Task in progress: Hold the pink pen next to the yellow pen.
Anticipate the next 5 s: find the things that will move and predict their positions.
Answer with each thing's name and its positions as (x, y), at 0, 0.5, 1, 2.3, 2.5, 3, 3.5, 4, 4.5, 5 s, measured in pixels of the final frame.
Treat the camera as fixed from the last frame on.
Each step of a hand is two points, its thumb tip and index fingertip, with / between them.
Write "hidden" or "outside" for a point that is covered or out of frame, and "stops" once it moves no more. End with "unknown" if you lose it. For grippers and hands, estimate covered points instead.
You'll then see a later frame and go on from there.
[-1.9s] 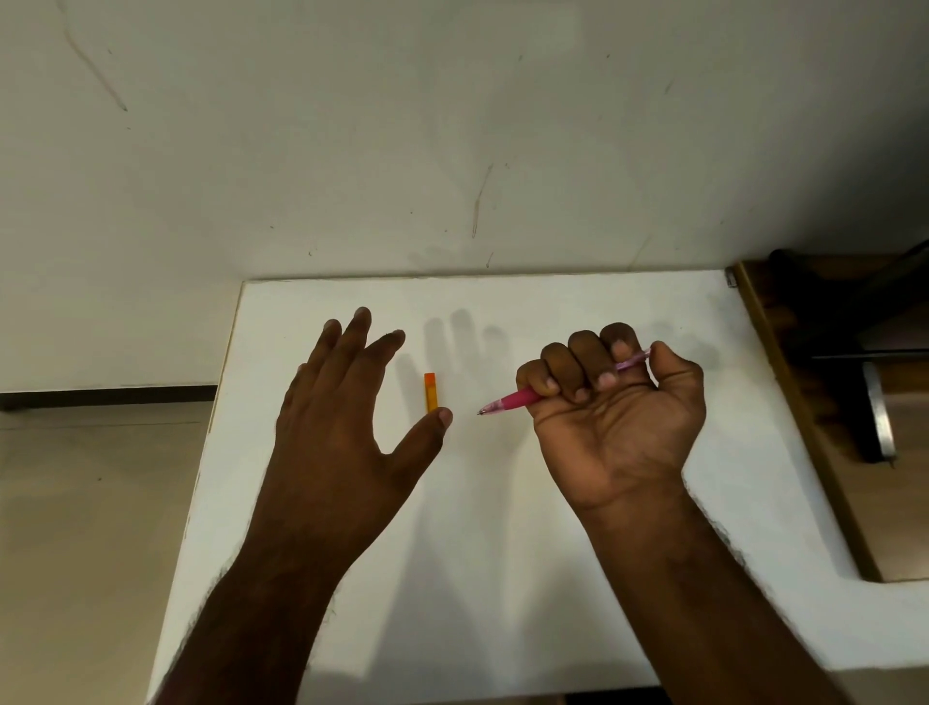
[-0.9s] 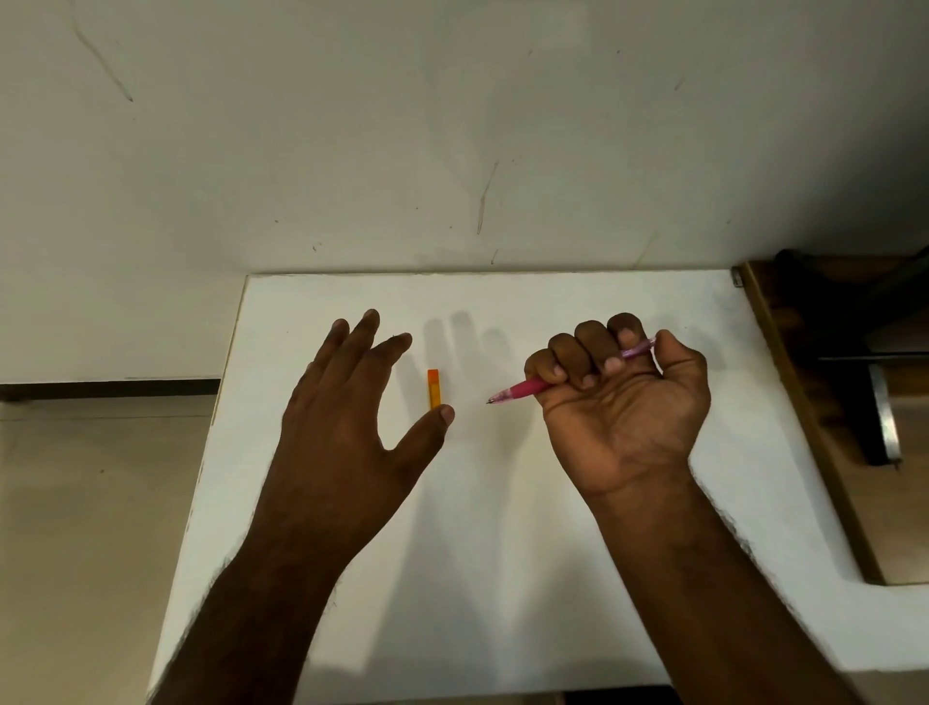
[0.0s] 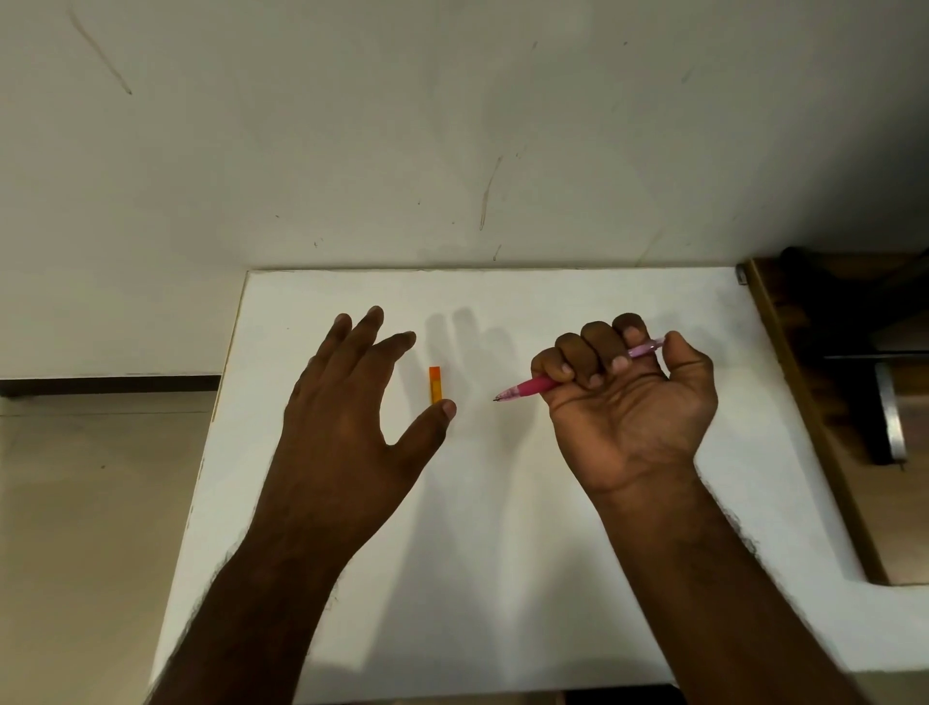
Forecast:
left hand: (450, 405)/(410, 333) (448, 404)/(411, 331) (450, 408)/(413, 332) (453, 405)/(413, 332) (452, 408)/(415, 335) (452, 408)/(414, 334) (455, 409)/(417, 334) (451, 404)/(411, 332) (467, 414)/(417, 325) (459, 408)/(402, 318)
right hand: (654, 331)/(629, 344) (648, 333)/(627, 347) (640, 329)/(620, 343) (643, 336)/(614, 350) (636, 335)/(612, 351) (641, 334)/(620, 350) (641, 329)/(620, 348) (650, 329)/(631, 344) (669, 329)/(648, 349) (662, 324)/(639, 345)

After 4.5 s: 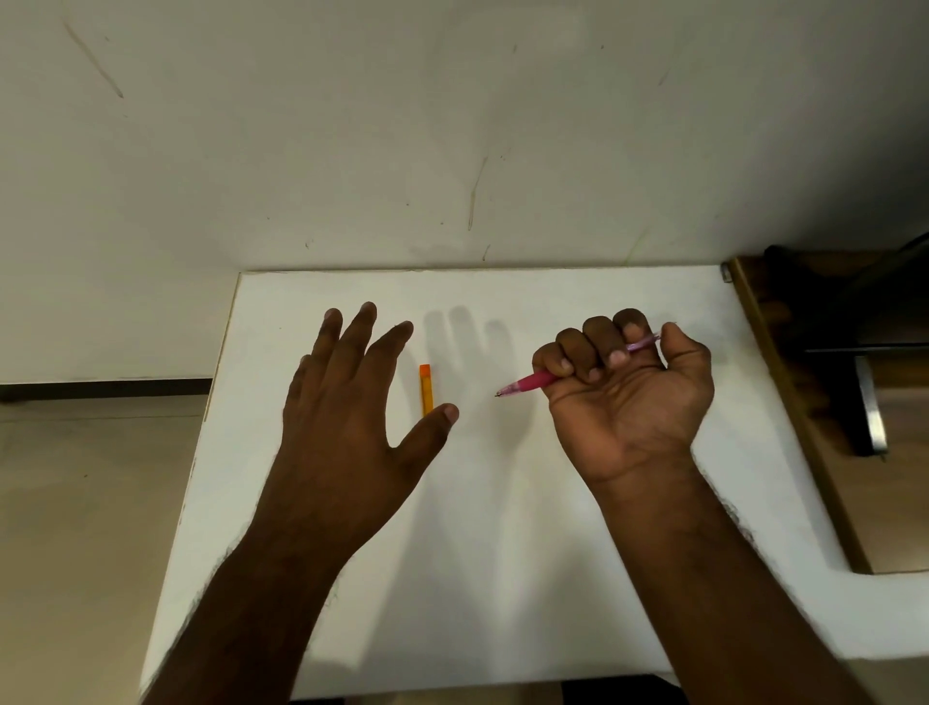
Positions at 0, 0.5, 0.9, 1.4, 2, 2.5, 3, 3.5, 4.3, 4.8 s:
pink pen: (578, 366) (574, 362) (569, 365) (558, 362) (560, 359) (557, 363) (552, 362) (555, 361) (564, 360) (565, 361)
left hand: (452, 407)/(404, 321) (445, 401)/(390, 315) (445, 406)/(387, 313) (437, 399)/(384, 311) (433, 396)/(385, 307) (432, 395)/(384, 307) (433, 395)/(382, 307) (432, 397)/(384, 309) (435, 400)/(391, 318) (436, 400)/(394, 322)
right hand: (650, 323)/(628, 342) (644, 319)/(620, 338) (637, 319)/(616, 341) (626, 316)/(604, 338) (628, 315)/(602, 338) (623, 315)/(601, 337) (619, 313)/(595, 337) (623, 317)/(599, 338) (632, 323)/(610, 339) (632, 322)/(611, 338)

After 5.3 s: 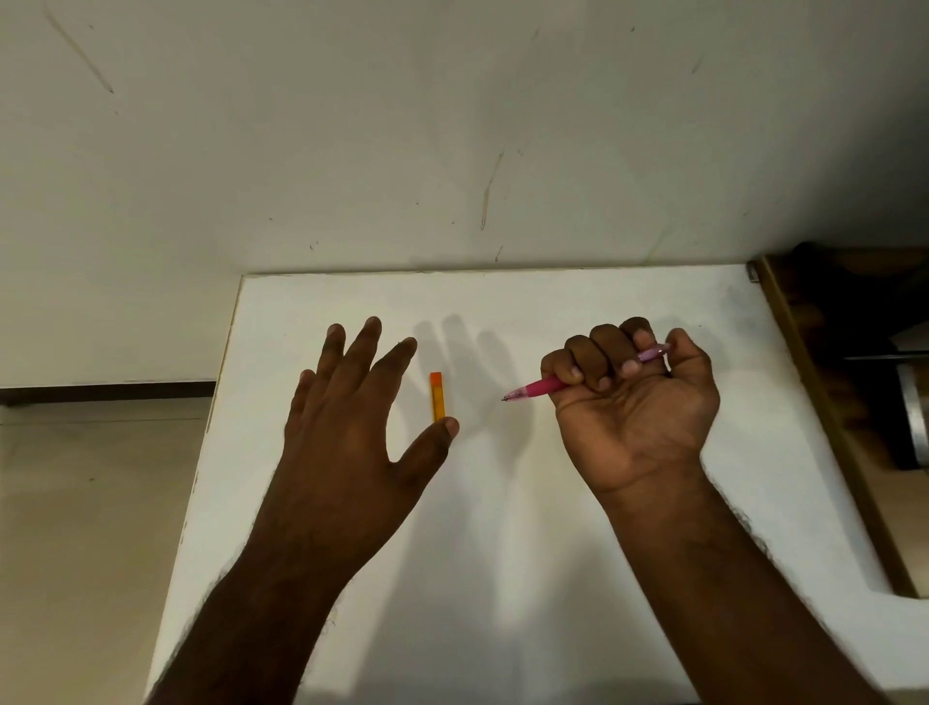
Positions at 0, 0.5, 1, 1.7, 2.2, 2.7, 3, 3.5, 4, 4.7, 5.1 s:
right hand: (660, 328)/(639, 351) (652, 327)/(637, 353) (649, 327)/(635, 355) (648, 325)/(626, 351) (639, 323)/(619, 351) (639, 326)/(623, 350) (643, 326)/(621, 348) (639, 328)/(627, 350) (642, 327)/(622, 349) (650, 332)/(624, 354) (641, 332)/(623, 355)

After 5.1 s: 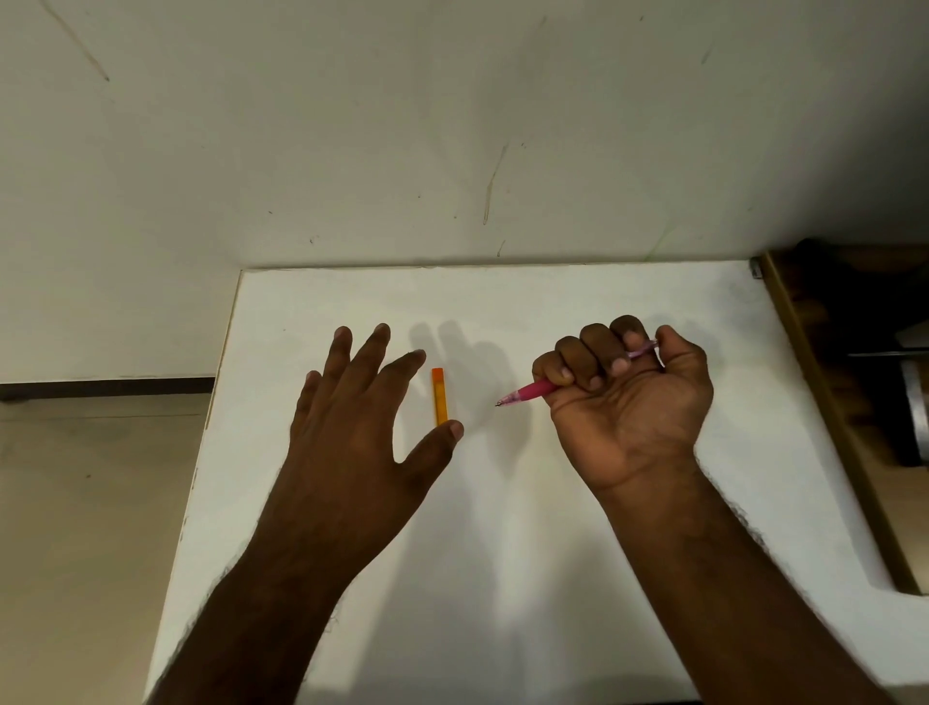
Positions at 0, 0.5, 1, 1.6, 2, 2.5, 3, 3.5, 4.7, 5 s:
right hand: (647, 328)/(629, 351) (647, 329)/(629, 351) (645, 327)/(628, 351) (642, 327)/(623, 351) (640, 325)/(616, 346) (634, 318)/(607, 341) (640, 322)/(609, 341) (638, 312)/(598, 339) (647, 319)/(619, 348) (645, 319)/(617, 347)

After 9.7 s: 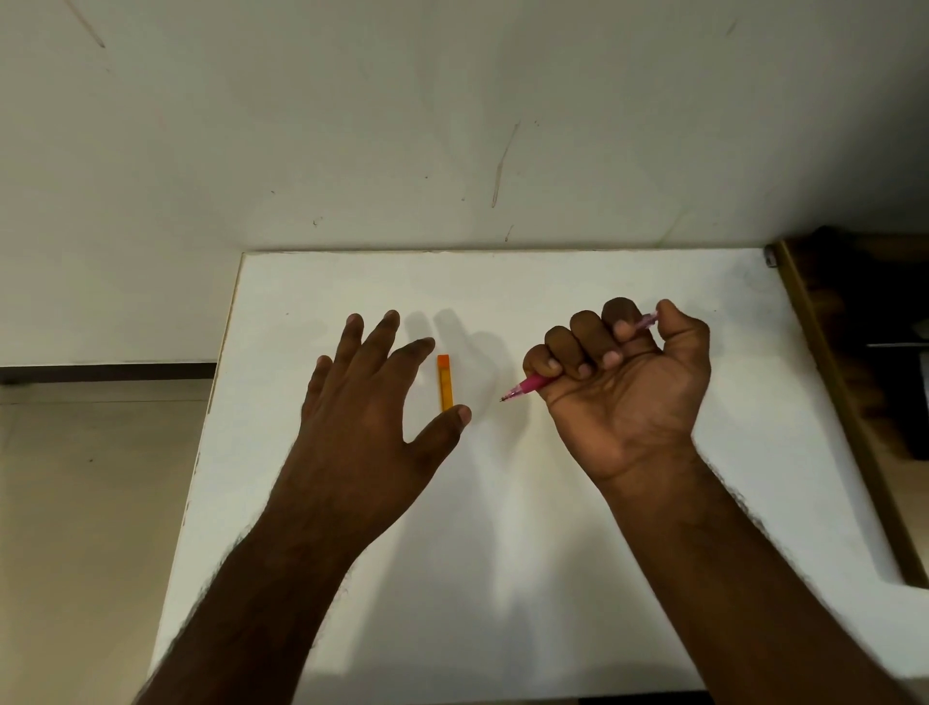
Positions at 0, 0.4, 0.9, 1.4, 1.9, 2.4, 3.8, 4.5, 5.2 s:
pink pen: (579, 358) (582, 355) (577, 357) (576, 359) (574, 348) (581, 355) (596, 350) (584, 356) (604, 360)
left hand: (467, 407)/(432, 333) (467, 408)/(434, 334) (465, 408)/(433, 337) (468, 410)/(434, 342) (468, 410)/(436, 341) (467, 411)/(436, 344) (468, 409)/(438, 345) (470, 409)/(439, 345) (492, 412)/(460, 345)
right hand: (647, 301)/(618, 337) (650, 299)/(615, 333) (643, 301)/(613, 335) (640, 301)/(610, 330) (676, 280)/(608, 309) (652, 291)/(628, 339) (666, 304)/(644, 334) (654, 306)/(635, 341) (679, 306)/(657, 338)

